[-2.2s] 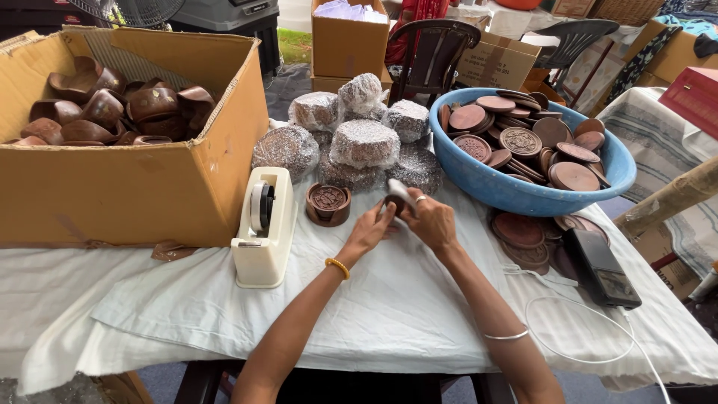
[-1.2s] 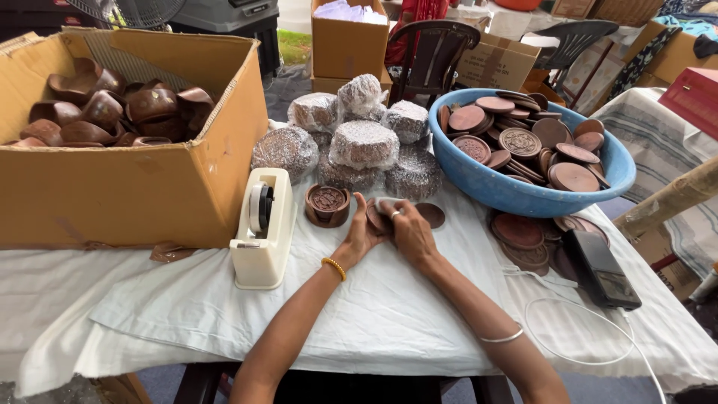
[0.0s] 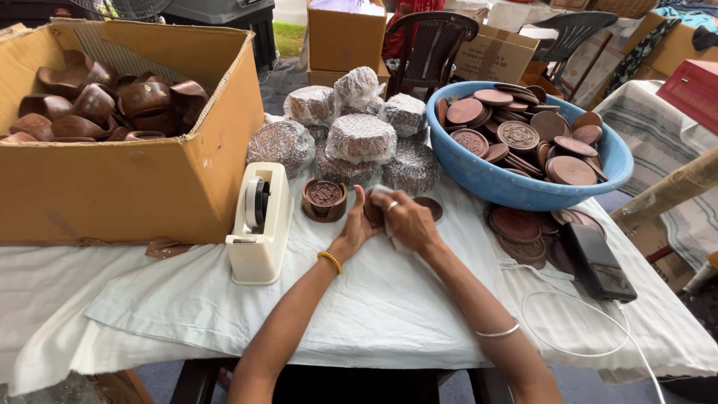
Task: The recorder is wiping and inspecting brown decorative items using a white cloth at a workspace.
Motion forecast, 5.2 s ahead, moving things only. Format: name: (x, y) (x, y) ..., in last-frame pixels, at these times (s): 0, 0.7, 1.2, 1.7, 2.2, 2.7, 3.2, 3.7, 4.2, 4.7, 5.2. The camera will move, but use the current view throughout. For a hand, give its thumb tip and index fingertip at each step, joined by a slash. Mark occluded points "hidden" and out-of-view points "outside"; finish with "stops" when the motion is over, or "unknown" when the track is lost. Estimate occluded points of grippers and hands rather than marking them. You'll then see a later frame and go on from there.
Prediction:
white cloth: (384, 195) (386, 194) (393, 192) (384, 192) (377, 182) (380, 190) (387, 187) (389, 190) (387, 193) (368, 206) (370, 205)
round brown wooden coaster: (375, 209) (374, 205) (378, 201) (375, 209) (373, 204) (375, 207) (378, 202) (380, 200) (377, 203) (374, 192) (379, 198)
left hand: (355, 188)/(386, 194) (353, 191)/(384, 192) (357, 192)/(379, 189) (364, 194)/(380, 195) (357, 185)/(371, 186) (358, 186)/(381, 191) (361, 189)/(381, 193) (367, 190)/(380, 187) (368, 193)/(378, 187) (371, 195)/(366, 184) (375, 196)/(377, 195)
right hand: (382, 208)/(371, 199) (386, 208)/(383, 192) (392, 203)/(392, 190) (385, 208)/(380, 194) (382, 209)/(371, 190) (385, 213)/(373, 196) (390, 206)/(383, 187) (393, 208)/(390, 182) (395, 211)/(390, 190) (384, 226)/(375, 213) (385, 227)/(371, 214)

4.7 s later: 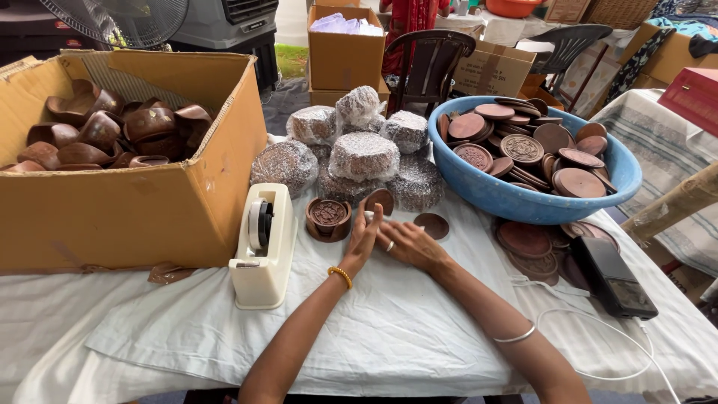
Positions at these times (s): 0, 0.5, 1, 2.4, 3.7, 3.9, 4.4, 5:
white cloth: (374, 218) (376, 217) (380, 214) (376, 216) (382, 214) (379, 212) (385, 210) (392, 212)
round brown wooden coaster: (379, 204) (385, 210) (387, 211) (380, 231) (382, 233) (382, 231) (382, 232) (383, 223)
left hand: (377, 207)/(372, 196) (381, 209)/(383, 207) (378, 207)/(382, 209) (375, 233)/(379, 227) (381, 236)/(384, 234) (383, 227)/(386, 223) (381, 235)/(383, 230) (389, 223)/(384, 215)
right hand: (391, 238)/(381, 225) (391, 239)/(377, 226) (390, 233)/(379, 222) (385, 232)/(373, 209) (392, 231)/(385, 211) (391, 229)/(378, 208) (397, 231)/(386, 211) (401, 218)/(396, 203)

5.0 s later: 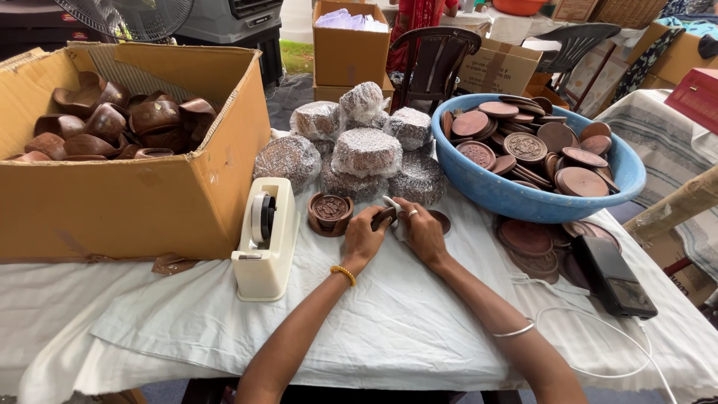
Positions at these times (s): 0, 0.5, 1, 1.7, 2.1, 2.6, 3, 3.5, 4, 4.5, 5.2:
white cloth: (393, 206) (390, 209) (393, 214) (393, 213) (376, 214) (375, 218) (398, 217) (379, 219) (392, 212) (393, 214) (386, 213)
left hand: (389, 218)/(385, 210) (379, 227)/(384, 222) (384, 223)/(385, 211) (386, 224)/(386, 211) (376, 230)/(377, 225) (378, 231)/(379, 226) (389, 224)/(384, 213) (382, 232)/(381, 229) (390, 227)/(389, 221) stops
right hand: (401, 213)/(396, 198) (386, 228)/(384, 215) (397, 216)/(396, 200) (398, 219)/(395, 199) (382, 227)/(374, 205) (385, 229)/(372, 209) (399, 221)/(397, 208) (388, 229)/(381, 210) (401, 221)/(399, 200) (396, 218)/(393, 203) (394, 224)/(388, 203)

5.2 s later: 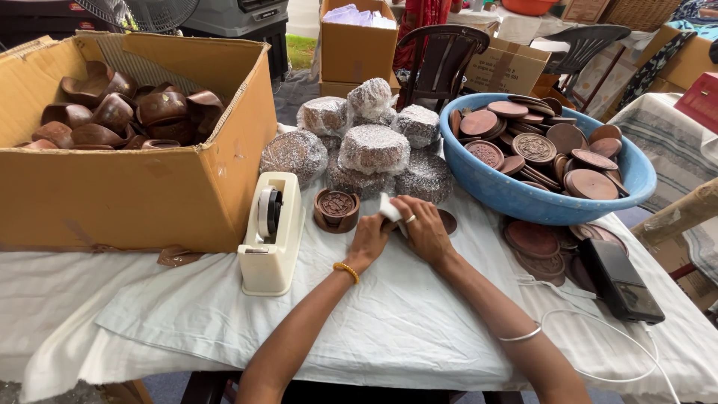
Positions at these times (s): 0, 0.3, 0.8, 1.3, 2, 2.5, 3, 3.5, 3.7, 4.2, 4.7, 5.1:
white cloth: (389, 209) (405, 211) (400, 210) (387, 210) (400, 208) (398, 215) (404, 211) (407, 212) (393, 209) (406, 211) (393, 211) (413, 216)
right hand: (397, 220)/(392, 198) (410, 215)/(408, 197) (399, 212)/(395, 195) (393, 226)/(386, 203) (412, 213)/(412, 195) (401, 220)/(394, 203) (411, 215)/(407, 192) (415, 216)/(411, 204) (405, 218)/(400, 196) (409, 212)/(403, 195) (406, 220)/(397, 202) (417, 211)/(412, 198)

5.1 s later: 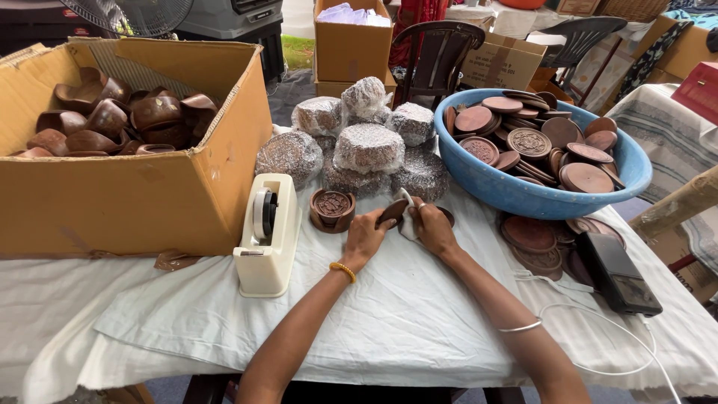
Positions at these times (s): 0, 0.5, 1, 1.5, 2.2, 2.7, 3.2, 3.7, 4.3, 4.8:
white cloth: (408, 213) (391, 208) (394, 202) (414, 205) (403, 207) (407, 208) (401, 217) (387, 221) (404, 202) (387, 233)
round brown wooden coaster: (392, 213) (388, 222) (388, 219) (397, 213) (388, 215) (390, 214) (389, 214) (390, 212) (386, 210) (375, 223)
left hand: (391, 220)/(389, 216) (389, 221)/(388, 218) (388, 221)/(388, 217) (391, 216)/(389, 211) (380, 206)/(383, 203) (379, 204)/(382, 203) (377, 203)/(379, 202) (378, 204)/(378, 204) (372, 201)/(378, 197) (354, 193)/(399, 198)
right hand: (413, 208)/(407, 195) (396, 217)/(389, 195) (402, 214)/(398, 190) (420, 209)/(411, 188) (405, 218)/(396, 202) (408, 218)/(402, 207) (403, 229)/(399, 223) (392, 235)/(385, 226) (401, 218)/(397, 213) (381, 226)/(379, 214)

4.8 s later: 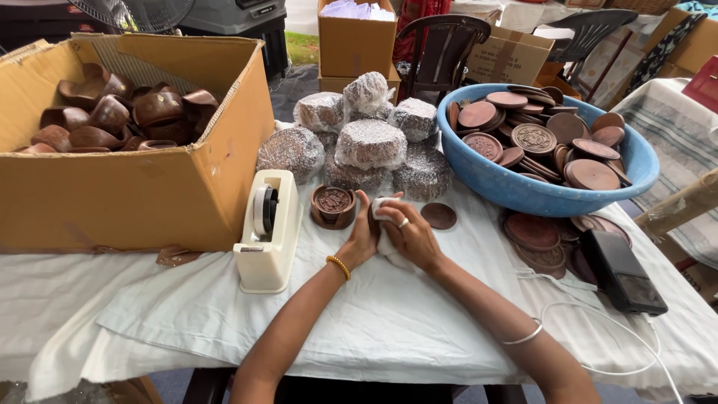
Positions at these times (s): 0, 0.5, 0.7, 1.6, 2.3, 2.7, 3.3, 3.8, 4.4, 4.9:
white cloth: (388, 230) (381, 236) (394, 231) (418, 231) (418, 241) (422, 235) (422, 235) (422, 235) (397, 203) (403, 202)
round brown wooden coaster: (377, 220) (378, 216) (378, 220) hidden (342, 202) (343, 199) (343, 197) (334, 198) stops
round brown wooden coaster: (438, 215) (438, 215) (438, 215) (438, 215) (438, 215) (438, 204) (440, 193) (403, 215) (392, 217) (393, 218)
left hand: (355, 190)/(402, 194) (357, 191)/(404, 197) (357, 192)/(397, 202) (353, 182)/(355, 172) (348, 192)/(345, 193) (341, 188)/(337, 179) (352, 190)/(339, 183) (398, 207)/(394, 189) (388, 214)/(384, 198) (397, 230)/(387, 198)
right hand: (383, 223)/(380, 211) (379, 231)/(373, 219) (389, 218)/(386, 207) (418, 206)/(413, 198) (410, 211)/(405, 206) (429, 197)/(436, 194) (446, 180)/(456, 177) (421, 195)/(421, 190) (412, 209)/(412, 198) (410, 211)/(405, 205)

